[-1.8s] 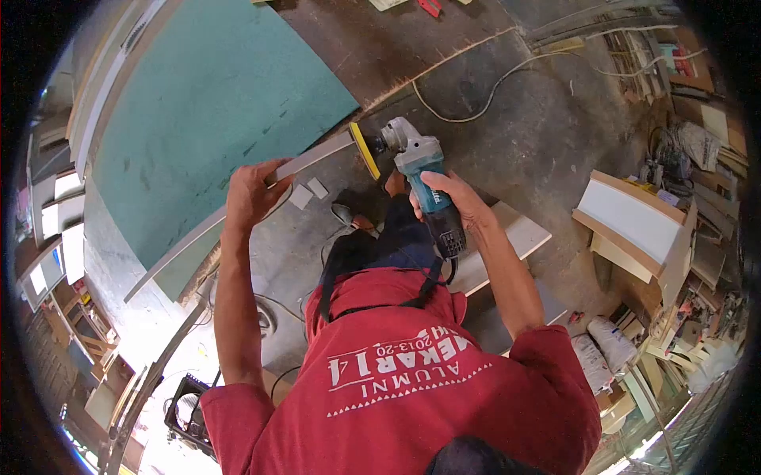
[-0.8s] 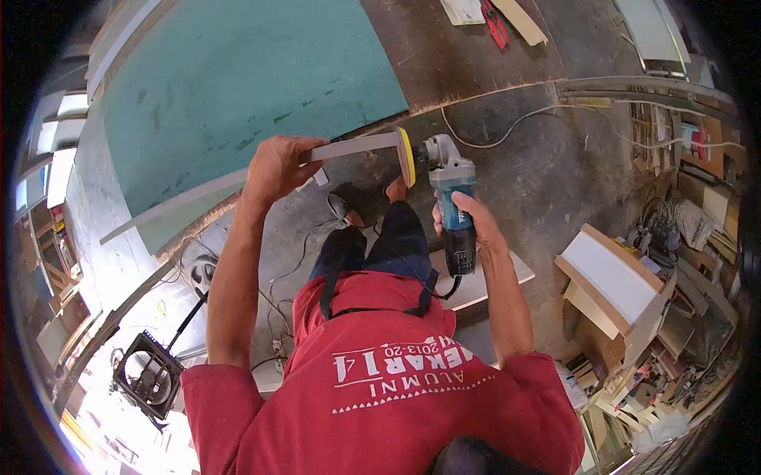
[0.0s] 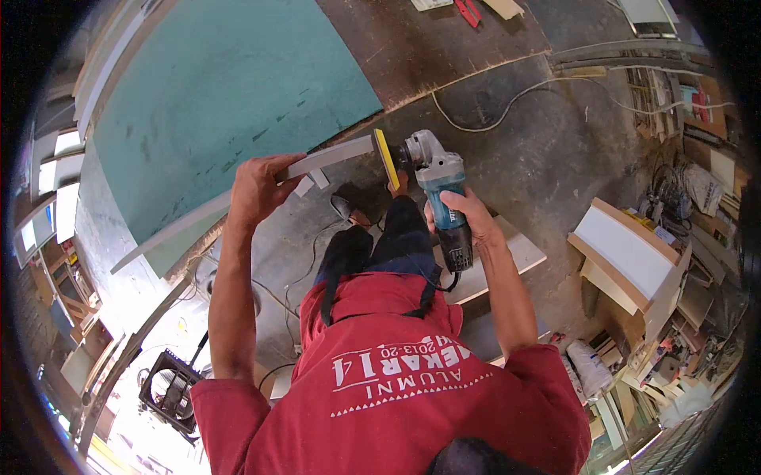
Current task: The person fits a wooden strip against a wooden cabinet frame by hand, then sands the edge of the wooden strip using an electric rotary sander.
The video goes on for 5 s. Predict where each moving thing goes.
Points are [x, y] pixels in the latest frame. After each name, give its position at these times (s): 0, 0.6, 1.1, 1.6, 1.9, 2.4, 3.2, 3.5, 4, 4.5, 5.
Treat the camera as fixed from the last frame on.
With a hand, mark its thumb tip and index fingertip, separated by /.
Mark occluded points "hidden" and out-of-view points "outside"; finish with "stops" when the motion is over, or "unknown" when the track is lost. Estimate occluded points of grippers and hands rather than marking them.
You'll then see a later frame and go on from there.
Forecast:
teal electric rotary sander with yellow disc: [442, 190] [438, 192] [436, 191] [438, 187] [476, 211] [497, 235] [500, 269] [498, 272] [499, 274] [449, 323] [390, 346]
long wooden strip with grey laminate face: [228, 199] [238, 205] [235, 210] [232, 208] [228, 182] [238, 192] [213, 193] [185, 206] [56, 279] [206, 181] [195, 200]
left hand: [297, 176]/[302, 155] [303, 199]/[307, 160] [305, 200]/[307, 161] [299, 196]/[302, 162] [313, 153]/[316, 115] [381, 155]/[362, 122] [170, 188]/[154, 228] [134, 207]/[118, 244] unknown
right hand: [444, 195]/[427, 190] [440, 191]/[427, 195] [439, 194]/[425, 197] [439, 187]/[427, 192] [480, 212]/[463, 213] [501, 237]/[480, 242] [518, 265]/[492, 266] [516, 269]/[489, 268] [515, 280]/[486, 274] [458, 328]/[439, 309] [393, 353]/[383, 333]

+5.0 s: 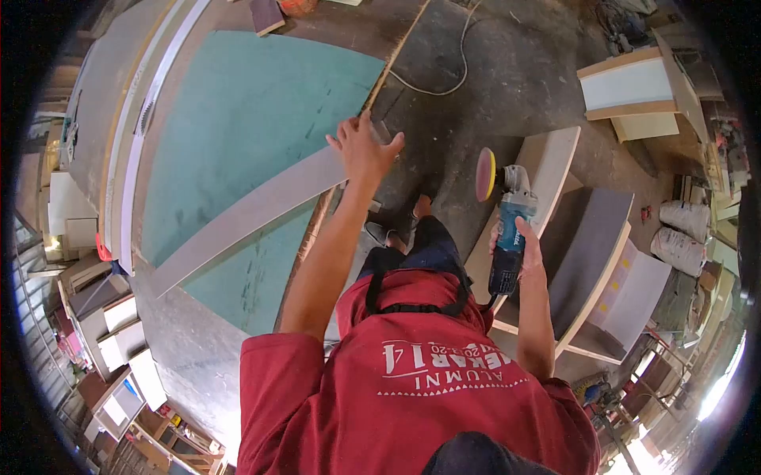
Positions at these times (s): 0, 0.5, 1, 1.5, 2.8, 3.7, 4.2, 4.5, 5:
teal electric rotary sander with yellow disc: [514, 218] [472, 183] [448, 172] [440, 168] [442, 162] [476, 176] [495, 182] stops
long wooden strip with grey laminate face: [271, 199] [270, 202] [259, 209] [257, 204] [262, 203] [300, 178] [302, 181] [287, 190] [251, 207]
left hand: [392, 136]/[368, 113] [300, 170]/[281, 159] [290, 177]/[278, 167] [286, 177]/[274, 167] [289, 177]/[278, 167] [385, 146]/[366, 120] [393, 140]/[376, 115] [376, 177]/[356, 134] [250, 232]/[220, 205]
right hand: [521, 216]/[501, 217] [474, 178]/[465, 195] [449, 164]/[442, 184] [441, 160]/[433, 178] [443, 155]/[435, 174] [480, 170]/[466, 186] [502, 175]/[485, 187] stops

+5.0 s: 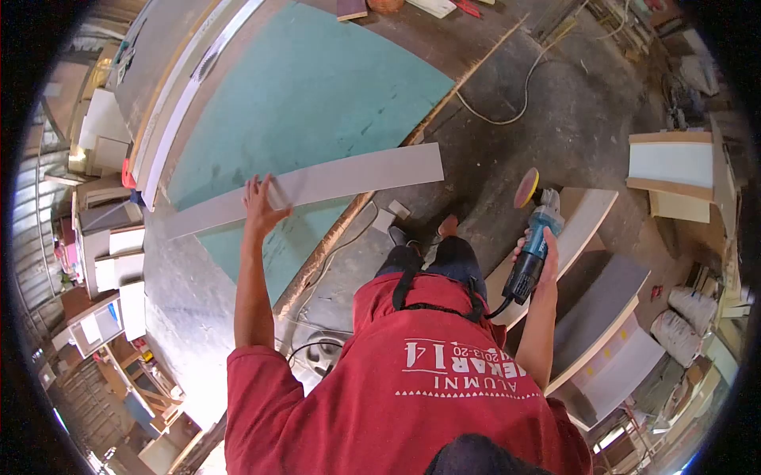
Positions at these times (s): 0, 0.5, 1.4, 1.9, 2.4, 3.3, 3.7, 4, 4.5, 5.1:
teal electric rotary sander with yellow disc: [540, 233] [534, 247] [531, 258] [529, 261] [514, 257] [331, 341] [305, 342] [302, 342] [304, 339] [332, 306]
long wooden strip with grey laminate face: [297, 186] [288, 185] [333, 183] [344, 195] [343, 200] [313, 252] [305, 262] [304, 264] [303, 266] [315, 249]
left hand: [289, 210]/[266, 174] [263, 167]/[233, 202] [312, 245]/[295, 192] [336, 241]/[320, 195] [290, 310]/[266, 291] [268, 300]/[267, 289] [269, 296]/[270, 287] unknown
right hand: [549, 227]/[528, 232] [548, 239]/[527, 242] [544, 254]/[524, 254] [540, 258]/[519, 259] [516, 255]/[503, 261] [329, 361]/[345, 340] [309, 360]/[318, 346] [307, 360]/[315, 345] [310, 356]/[317, 341] [331, 326]/[348, 312]

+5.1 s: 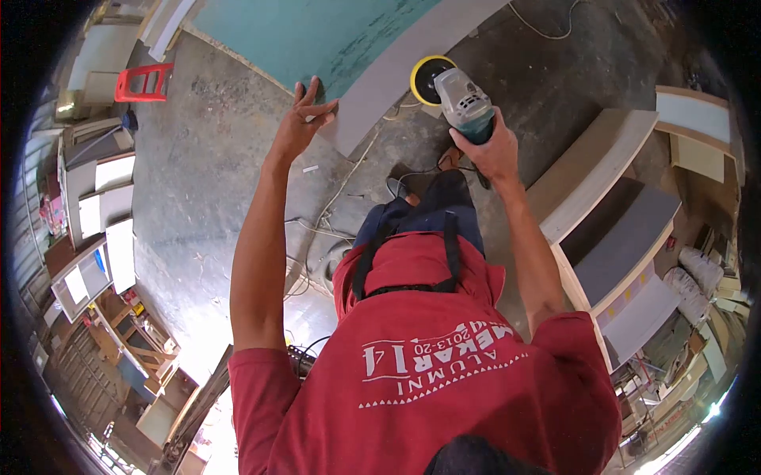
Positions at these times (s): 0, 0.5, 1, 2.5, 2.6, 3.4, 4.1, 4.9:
teal electric rotary sander with yellow disc: [460, 101] [405, 163] [386, 198] [427, 141] [437, 131] [432, 133] [464, 191] [400, 171]
long wooden strip with grey laminate face: [434, 36] [410, 57] [400, 68] [402, 66] [406, 61] [410, 58] [413, 58] [404, 66]
left hand: [330, 117]/[338, 99] [332, 115]/[337, 97] [330, 114]/[335, 96] [331, 115]/[336, 97] [332, 116]/[336, 98] [330, 118]/[335, 100] [351, 141]/[363, 111] [330, 131]/[332, 108]
right hand: [454, 132]/[479, 113] [410, 194]/[429, 162] [398, 230]/[411, 192] [427, 173]/[449, 144] [437, 163]/[458, 137] [437, 166]/[455, 132] [461, 220]/[483, 194] [403, 204]/[423, 171]

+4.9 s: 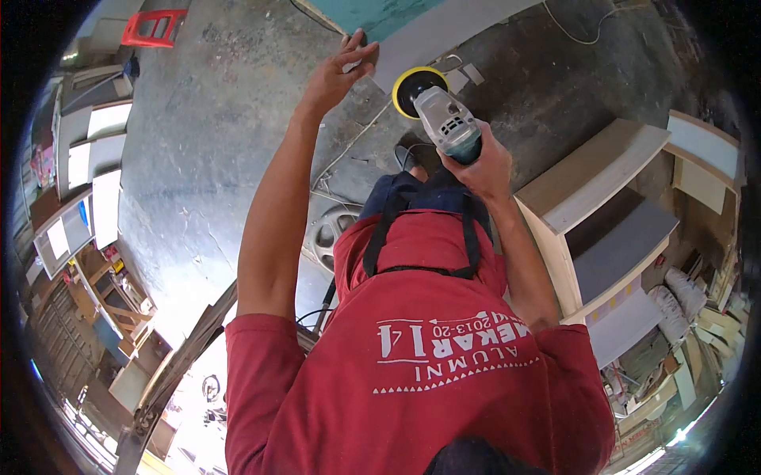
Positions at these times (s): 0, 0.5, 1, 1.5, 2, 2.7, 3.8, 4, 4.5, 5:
teal electric rotary sander with yellow disc: [444, 118] [444, 115] [457, 110] [440, 113] [450, 112] [453, 161] [452, 109] [469, 98] [538, 51] [592, 29]
long wooden strip with grey laminate face: [464, 18] [459, 20] [463, 20] [460, 16] [461, 22] [466, 21] [479, 10] [487, 7] [497, 1] [492, 2]
left hand: [371, 66]/[378, 43] [371, 68]/[378, 46] [373, 67]/[379, 44] [371, 68]/[377, 45] [372, 69]/[378, 44] [397, 83]/[410, 57] [391, 55]/[387, 34] [391, 56]/[387, 37] [383, 59]/[386, 38] [379, 64]/[385, 39]
right hand: [442, 153]/[468, 123] [440, 150]/[464, 120] [450, 144]/[475, 116] [444, 149]/[465, 114] [452, 145]/[473, 112] [458, 194]/[475, 160] [455, 146]/[479, 115] [469, 133]/[491, 106] [538, 77]/[556, 63] [588, 48]/[602, 45]

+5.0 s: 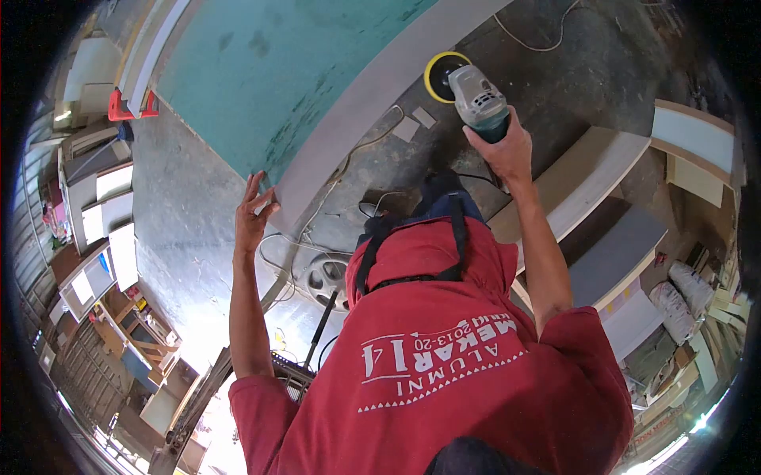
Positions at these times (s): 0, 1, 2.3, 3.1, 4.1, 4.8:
teal electric rotary sander with yellow disc: [476, 97] [454, 107] [493, 73] [446, 187] [511, 190] [490, 171]
long wooden strip with grey laminate face: [375, 89] [393, 67] [403, 60] [374, 93] [367, 92] [361, 83]
left hand: [277, 207]/[275, 185] [339, 126]/[331, 101] [329, 130]/[328, 107] [355, 143]/[350, 113] [318, 193]/[297, 168] [278, 224]/[265, 196]
right hand: [467, 130]/[493, 113] [455, 141]/[476, 114] [496, 102]/[513, 76] [448, 218]/[466, 187] [497, 220]/[523, 196] [482, 206]/[507, 177]

